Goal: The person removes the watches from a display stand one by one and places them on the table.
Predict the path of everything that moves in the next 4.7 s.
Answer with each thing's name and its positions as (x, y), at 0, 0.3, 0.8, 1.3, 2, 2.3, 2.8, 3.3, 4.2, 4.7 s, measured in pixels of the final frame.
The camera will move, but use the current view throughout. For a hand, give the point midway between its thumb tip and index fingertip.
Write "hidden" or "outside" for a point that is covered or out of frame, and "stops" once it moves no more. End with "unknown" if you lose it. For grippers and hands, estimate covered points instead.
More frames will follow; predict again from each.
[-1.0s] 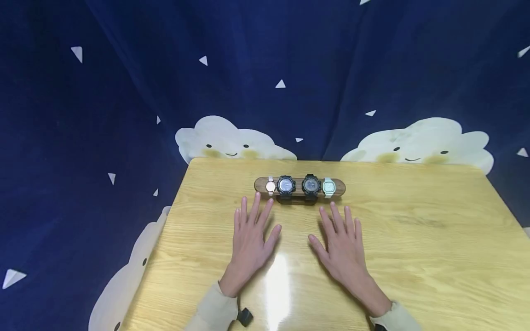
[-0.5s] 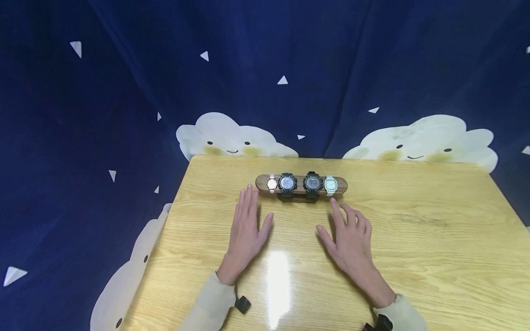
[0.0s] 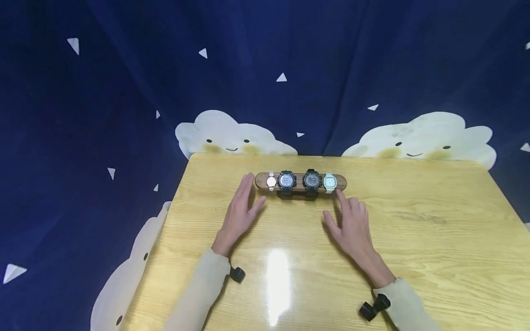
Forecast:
right hand: (333, 202) (334, 193) (331, 184) stops

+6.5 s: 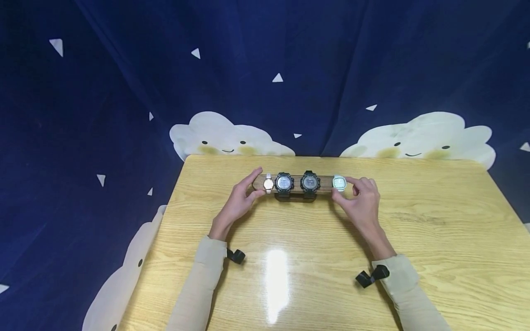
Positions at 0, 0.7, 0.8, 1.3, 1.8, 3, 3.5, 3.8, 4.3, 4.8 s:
mint green digital watch: (339, 183) (346, 181) (347, 180) (353, 178) (357, 179) stops
right hand: (341, 184) (349, 181) (349, 181) (354, 179) (359, 178) (364, 181) (364, 182) (362, 185) stops

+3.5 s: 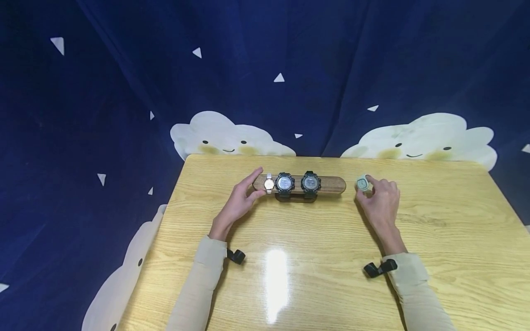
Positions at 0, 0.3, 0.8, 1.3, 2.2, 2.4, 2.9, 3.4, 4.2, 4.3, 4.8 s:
right hand: (365, 183) (363, 185) (362, 187) (362, 189) (358, 182) (357, 181) (346, 180) (333, 186) (319, 186) (318, 186) (314, 186)

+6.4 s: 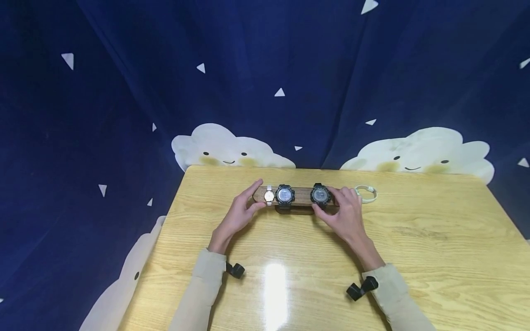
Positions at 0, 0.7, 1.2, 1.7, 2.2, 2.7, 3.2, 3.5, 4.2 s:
black digital sports watch: (320, 194) (325, 195) (330, 194) (335, 194) (339, 194) (344, 192) (348, 191) (353, 190) (364, 186)
right hand: (322, 197) (327, 197) (331, 196) (337, 196) (341, 194) (347, 193) (350, 193) (355, 191) (367, 188)

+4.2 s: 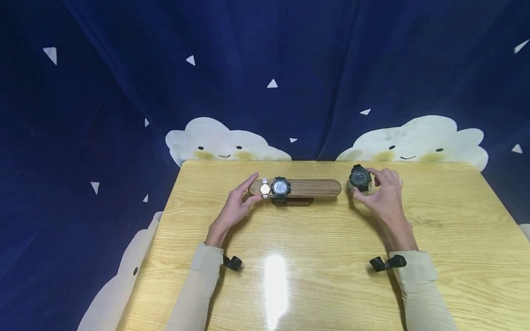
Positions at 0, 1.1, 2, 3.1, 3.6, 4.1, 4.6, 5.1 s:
black digital sports watch: (359, 177) (378, 177) (391, 181) (387, 184) (385, 185) (386, 185) (393, 187) (393, 187)
right hand: (362, 179) (381, 178) (392, 181) (390, 185) (389, 186) (389, 186) (382, 182) (360, 182)

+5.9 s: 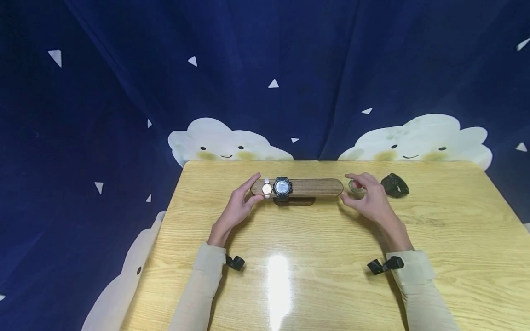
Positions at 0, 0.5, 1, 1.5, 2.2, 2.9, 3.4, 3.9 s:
right hand: (346, 187) (340, 188) (331, 187) stops

